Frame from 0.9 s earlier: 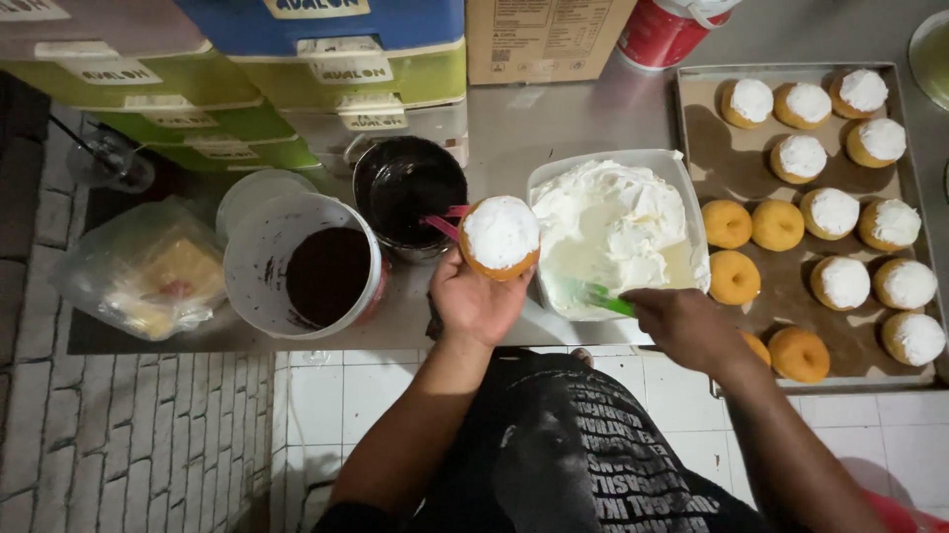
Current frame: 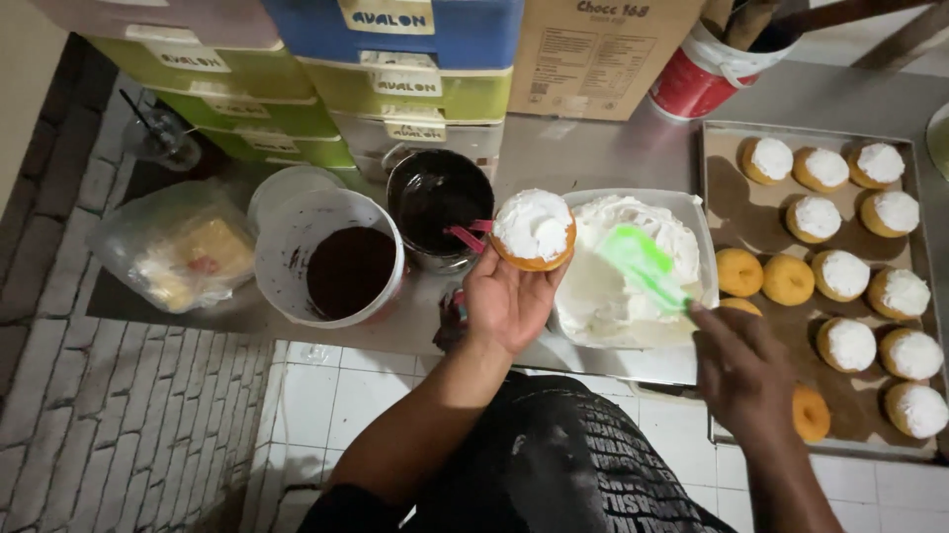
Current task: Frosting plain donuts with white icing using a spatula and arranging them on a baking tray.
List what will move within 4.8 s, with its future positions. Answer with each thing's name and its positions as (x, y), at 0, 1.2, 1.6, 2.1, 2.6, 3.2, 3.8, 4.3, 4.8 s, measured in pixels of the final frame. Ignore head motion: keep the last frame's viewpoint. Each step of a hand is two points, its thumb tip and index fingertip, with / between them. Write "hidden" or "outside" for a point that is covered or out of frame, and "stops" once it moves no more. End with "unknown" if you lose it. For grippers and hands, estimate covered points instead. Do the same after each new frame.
white-frosted donut: (534, 230) (556, 250) (555, 258) (575, 265) (563, 243) (559, 232) (570, 268) (683, 382) (857, 440)
green spatula: (654, 274) (645, 267) (620, 262) (597, 283) (669, 270) (673, 285) (658, 318) stops
left hand: (494, 234)/(528, 210) (512, 250)/(547, 225) (510, 255)/(546, 230) (536, 250)/(567, 239) (527, 244)/(554, 221) (518, 237)/(550, 212) (523, 266)/(560, 235) (652, 354)/(666, 334) (740, 363)/(744, 344)
right hand: (703, 333)/(690, 310) (676, 319)/(673, 286) (671, 317)/(661, 287) (664, 324)/(642, 300) (698, 331)/(700, 299) (697, 335)/(698, 307) (689, 357)/(688, 328) (776, 411)/(707, 368) (940, 469)/(873, 429)

